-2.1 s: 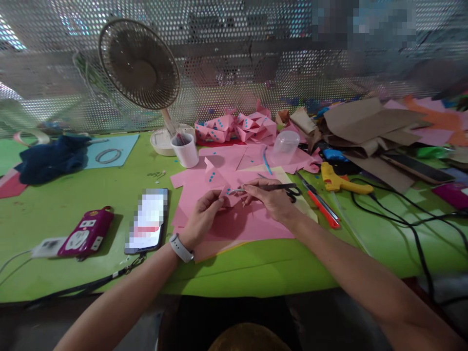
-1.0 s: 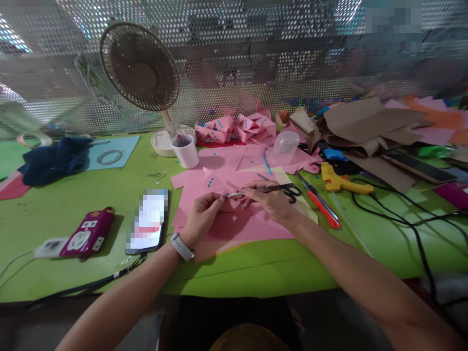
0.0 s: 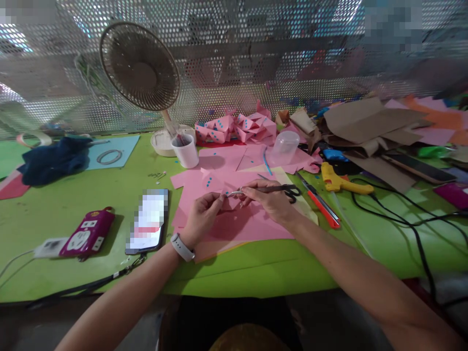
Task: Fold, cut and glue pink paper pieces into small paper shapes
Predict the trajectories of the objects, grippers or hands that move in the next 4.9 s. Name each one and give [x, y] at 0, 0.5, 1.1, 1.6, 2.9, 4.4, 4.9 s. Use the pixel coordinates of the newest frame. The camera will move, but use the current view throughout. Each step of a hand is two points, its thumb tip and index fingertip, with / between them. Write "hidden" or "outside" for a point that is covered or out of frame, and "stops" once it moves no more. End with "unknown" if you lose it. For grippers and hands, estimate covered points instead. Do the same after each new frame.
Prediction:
metal tweezers: [257, 190] [258, 190] [259, 189] [259, 189] [257, 204] [261, 195] [239, 186]
yellow hot glue gun: [339, 182] [339, 182] [339, 182] [339, 182] [339, 182] [339, 182] [331, 174]
folded pink paper shape with blue dots: [217, 186] [217, 186] [216, 186] [217, 187] [206, 194] [191, 182] [191, 182]
left hand: [229, 195]/[228, 204] [228, 195]/[228, 203] [229, 197]/[230, 202] [231, 198]/[230, 203] [224, 195]/[226, 196] [211, 188]/[208, 189] [211, 187]/[208, 187]
right hand: [242, 189]/[238, 192] [242, 189]/[239, 191] [243, 188]/[240, 190] [243, 189]/[240, 190] [234, 204]/[231, 193] [264, 186]/[245, 179] [320, 169]/[324, 171]

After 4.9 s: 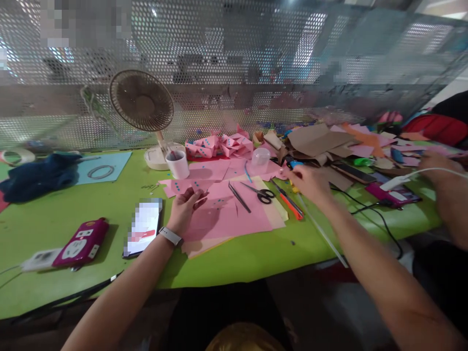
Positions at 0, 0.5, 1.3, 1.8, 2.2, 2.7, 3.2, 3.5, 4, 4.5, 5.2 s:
yellow hot glue gun: [294, 179] [301, 184] [237, 191] [236, 195] [234, 202] [233, 204] [232, 204] [232, 205] [233, 205] [238, 196] [329, 158]
left hand: [203, 191]/[200, 192] [202, 191]/[200, 193] [204, 191]/[202, 195] [204, 191]/[205, 194] [206, 191]/[207, 195] [206, 191]/[208, 195] [207, 192]/[209, 195] [207, 191]/[208, 195] [206, 191]/[209, 195] [206, 192]/[207, 194] [205, 191]/[205, 194]
right hand: [285, 176]/[289, 177] [312, 189]/[307, 178] [230, 200]/[230, 199] [229, 205]/[231, 207] [231, 209]/[229, 202] [234, 211]/[228, 200] [235, 209]/[228, 200] [235, 208]/[227, 200] [235, 208]/[228, 200] [231, 207]/[232, 206] [318, 168]/[313, 168]

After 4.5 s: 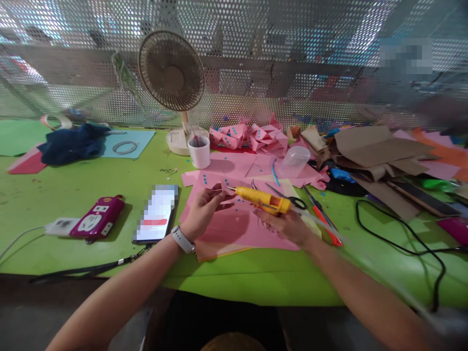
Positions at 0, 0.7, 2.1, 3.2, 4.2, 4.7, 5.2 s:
metal tweezers: [255, 186] [255, 186] [266, 192] [283, 198] [273, 200] stops
yellow hot glue gun: [265, 201] [418, 177] [349, 208] stops
left hand: [228, 191]/[228, 192] [227, 189]/[226, 192] [222, 188]/[218, 187] [224, 188]/[220, 187] stops
right hand: [255, 213]/[255, 211] [392, 187]/[381, 186] [269, 197]/[271, 197] [261, 187]/[264, 198] [252, 196]/[251, 199] stops

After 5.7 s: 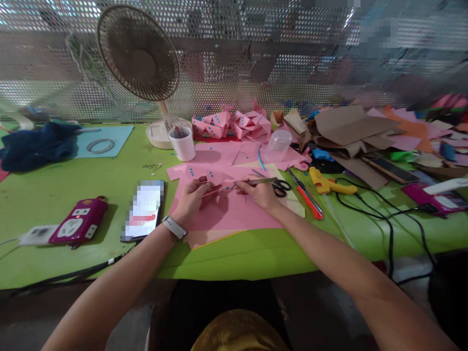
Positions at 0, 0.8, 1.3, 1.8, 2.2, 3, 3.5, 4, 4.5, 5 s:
folded pink paper shape with blue dots: [201, 175] [208, 176] [211, 177] [211, 178] [212, 179] [213, 179] [212, 178] [216, 178] stops
left hand: [212, 183]/[209, 180] [221, 184]/[218, 190] [225, 187]/[226, 189] [228, 188]/[229, 192] [228, 189]/[230, 190] [229, 189]/[232, 190] [228, 188]/[231, 190] stops
right hand: [236, 183]/[237, 186] [239, 173]/[239, 179] [240, 172]/[240, 179] [244, 170]/[241, 177] [241, 171]/[241, 178] [241, 171]/[241, 178] [242, 170]/[241, 178] [238, 179]/[234, 177] [236, 181]/[235, 184] [236, 181]/[236, 185]

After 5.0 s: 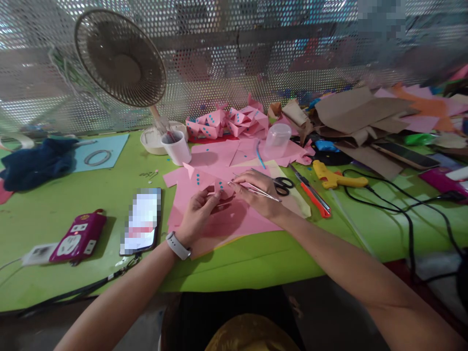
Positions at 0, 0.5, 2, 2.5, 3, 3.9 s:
folded pink paper shape with blue dots: [209, 181] [209, 181] [199, 180] stops
left hand: [224, 192]/[225, 194] [227, 193]/[225, 195] [215, 189]/[214, 190] stops
right hand: [232, 185]/[232, 189] [231, 186]/[231, 188] [235, 194]/[234, 188] stops

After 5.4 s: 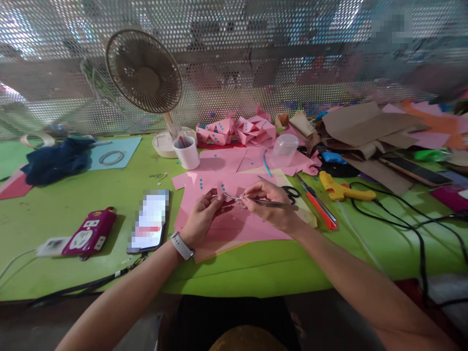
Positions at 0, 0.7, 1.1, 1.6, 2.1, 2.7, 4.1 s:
metal tweezers: [258, 201] [270, 197] [265, 203] [262, 203] [260, 206] [266, 197] [272, 164]
folded pink paper shape with blue dots: [211, 183] [212, 183] [214, 186] [210, 192] [207, 189] [216, 177] [235, 155]
left hand: [227, 195]/[226, 196] [226, 195]/[225, 195] [227, 196]/[231, 196] [229, 198]/[229, 198] [220, 194]/[223, 196] [200, 180]/[208, 186] [211, 185]/[217, 191]
right hand: [243, 202]/[245, 197] [248, 193]/[248, 186] [243, 194]/[235, 190] [239, 198]/[234, 192] [237, 200]/[231, 193] [244, 190]/[240, 185] [260, 157]/[256, 151]

